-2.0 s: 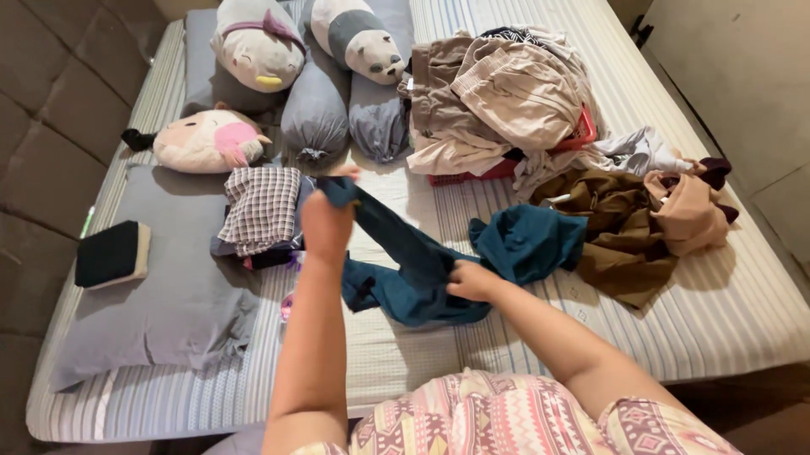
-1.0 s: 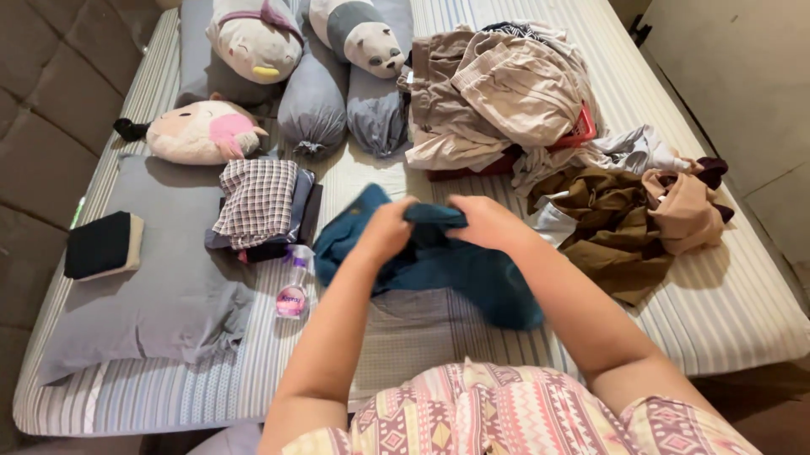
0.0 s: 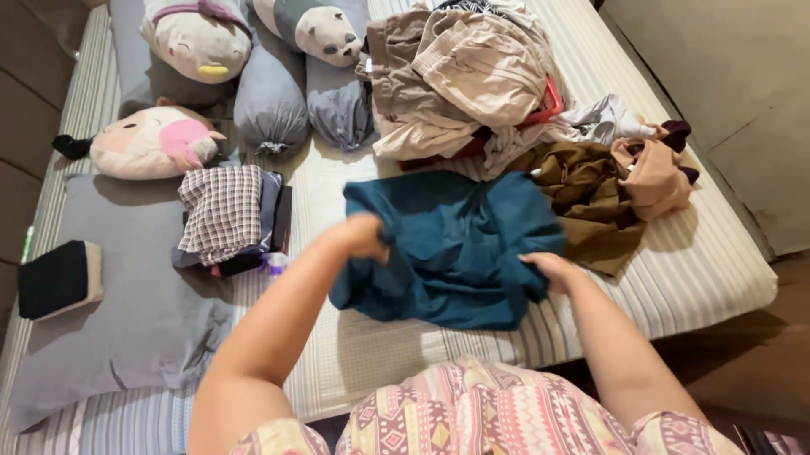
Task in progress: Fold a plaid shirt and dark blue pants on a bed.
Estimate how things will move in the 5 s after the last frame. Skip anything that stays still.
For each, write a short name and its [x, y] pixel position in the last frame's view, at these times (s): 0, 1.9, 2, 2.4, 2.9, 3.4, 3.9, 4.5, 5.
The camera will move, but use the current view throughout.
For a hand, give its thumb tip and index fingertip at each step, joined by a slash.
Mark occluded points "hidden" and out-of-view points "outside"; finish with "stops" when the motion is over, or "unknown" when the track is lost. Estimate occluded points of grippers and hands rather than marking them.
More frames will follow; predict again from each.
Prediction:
dark teal garment: [449, 253] [429, 162] [427, 187] [401, 231] [408, 264] [428, 257] [430, 258] [399, 253] [376, 262]
spray bottle with pink label and purple trigger: [275, 265] [275, 265] [275, 265] [275, 265] [271, 277] [315, 290] [353, 252] [435, 271] [359, 299]
left hand: [380, 239]/[379, 228] [267, 264]/[271, 254] [283, 285]/[289, 275] [269, 292]/[259, 281] [283, 280]/[261, 268] [326, 288]/[320, 289] [368, 197]/[364, 194] [445, 215]/[437, 214] [351, 255]/[341, 238]

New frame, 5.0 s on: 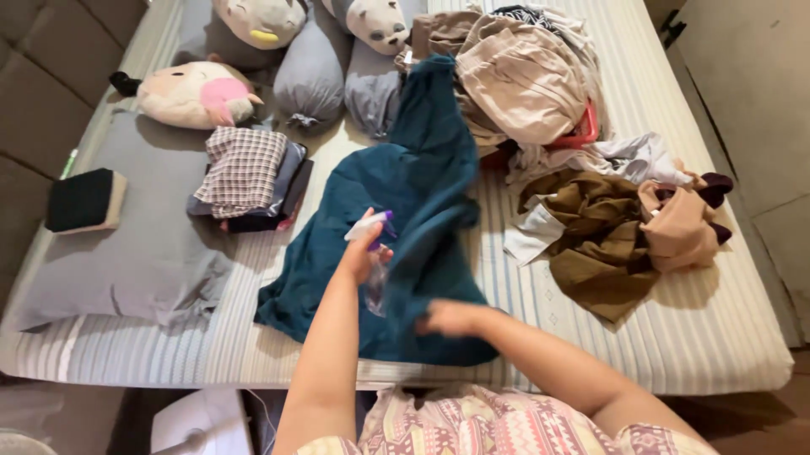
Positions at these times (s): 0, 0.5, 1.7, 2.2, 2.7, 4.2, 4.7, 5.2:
dark teal garment: [399, 240] [406, 303] [439, 258] [439, 266] [524, 285] [443, 272] [463, 277] [472, 272]
spray bottle with pink label and purple trigger: [375, 272] [356, 258] [325, 295] [383, 274] [373, 251] [270, 289] [296, 237] [176, 295]
left hand: [377, 226]/[370, 209] [356, 193]/[362, 197] [353, 257]/[351, 256] [432, 237]/[432, 235] [406, 214]/[403, 218] [288, 299]/[281, 294] [338, 202]/[332, 208] [304, 312]/[300, 273]
right hand: [424, 335]/[422, 330] [518, 289]/[520, 284] [468, 285]/[466, 290] [494, 288]/[495, 276] [712, 297]/[711, 297] [471, 199]/[484, 179] [506, 342]/[536, 346] [534, 289]/[527, 277]

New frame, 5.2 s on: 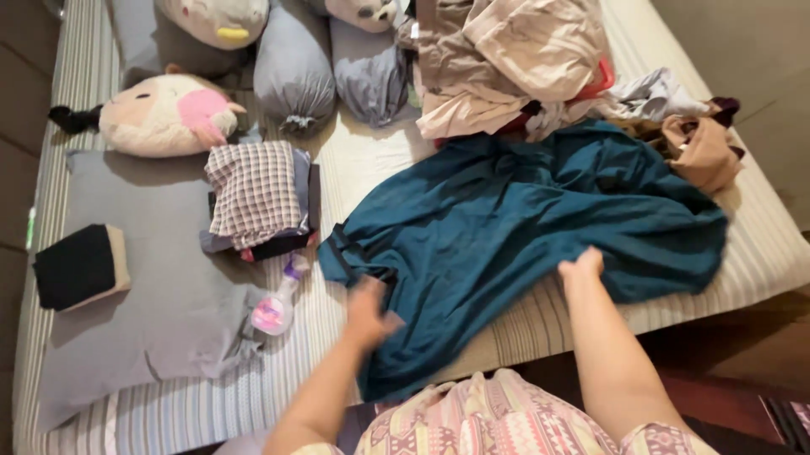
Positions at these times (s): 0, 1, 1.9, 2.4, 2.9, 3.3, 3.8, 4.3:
dark teal garment: [525, 234] [546, 203] [472, 265] [466, 275] [322, 238] [352, 253] [364, 190] [426, 192]
left hand: [391, 317]/[375, 280] [236, 216]/[237, 206] [396, 206]/[408, 190] [379, 160]/[385, 151] outside [46, 225]/[39, 214] [101, 254]/[101, 243] [258, 217]/[252, 212]
right hand: [595, 236]/[583, 227] outside [458, 148]/[448, 117] [466, 220]/[449, 207] [563, 214]/[596, 177] [561, 73]/[534, 71] [583, 82]/[560, 44] [641, 105]/[663, 78]

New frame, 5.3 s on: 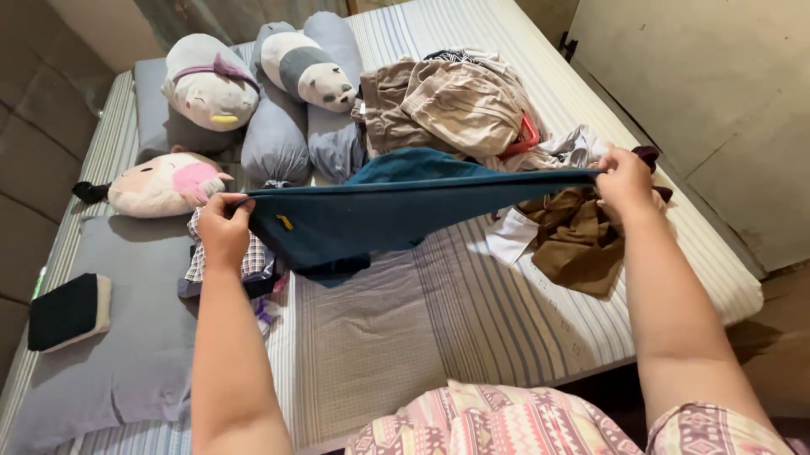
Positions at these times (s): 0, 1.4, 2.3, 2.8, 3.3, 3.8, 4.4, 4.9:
dark teal garment: [399, 205] [366, 217] [356, 216] [367, 216] [370, 221] [355, 216] [522, 261] [449, 146]
left hand: [252, 201]/[247, 199] [405, 232]/[395, 223] [396, 219]/[396, 216] [410, 234]/[422, 224] [413, 215]/[405, 210] [410, 240]/[401, 232] [359, 258]/[351, 248] [179, 146]/[165, 147]
right hand: [601, 174]/[601, 170] [419, 225]/[420, 222] [410, 232]/[401, 221] [430, 205]/[435, 200] [425, 211]/[427, 200] [432, 223]/[438, 210] [674, 266]/[652, 260] unknown

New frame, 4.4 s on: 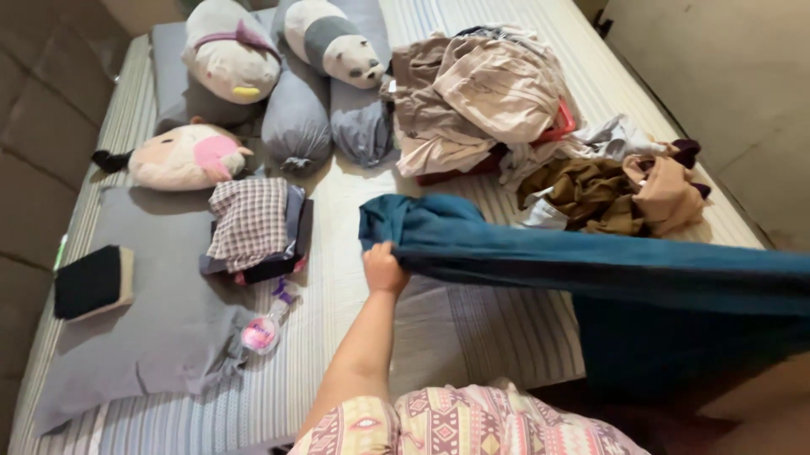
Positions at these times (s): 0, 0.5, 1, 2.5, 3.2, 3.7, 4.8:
dark teal garment: [595, 278] [526, 154] [486, 202] [467, 257] [475, 260] [463, 262] [475, 270]
left hand: [404, 260]/[397, 249] [247, 143]/[233, 143] [318, 306]/[321, 302] [462, 259]/[451, 242] [409, 252]/[415, 247] [393, 254]/[391, 252] [474, 267]/[486, 261]

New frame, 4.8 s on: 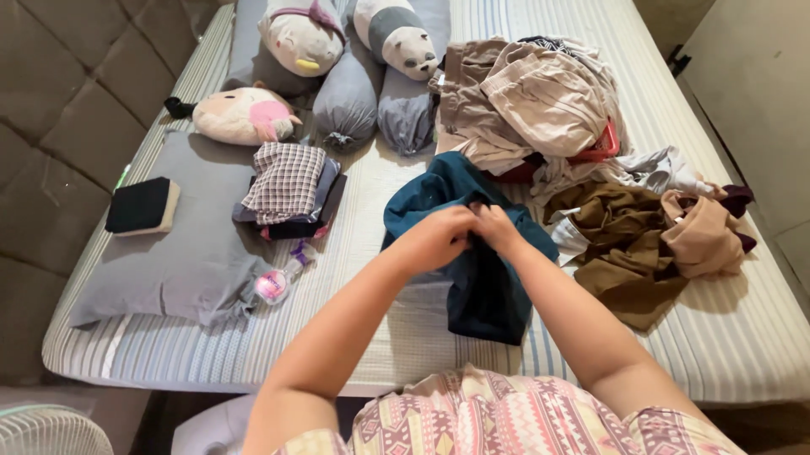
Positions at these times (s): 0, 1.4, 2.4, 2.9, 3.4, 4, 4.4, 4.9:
dark teal garment: [471, 253] [466, 289] [447, 251] [389, 175] [408, 226] [409, 202] [387, 218] [520, 234]
left hand: [463, 243]/[476, 240] [244, 323]/[238, 314] [454, 179]/[458, 170] [257, 57]/[243, 53] [218, 119]/[203, 117] [340, 276]/[334, 274] [405, 270]/[402, 253] [336, 254]/[333, 247]
right hand: [468, 218]/[465, 216] [687, 386]/[697, 371] [468, 182]/[478, 165] [495, 256]/[511, 260] [559, 101]/[569, 85] [600, 172]/[585, 148] [435, 261]/[431, 253] [621, 115]/[621, 113]

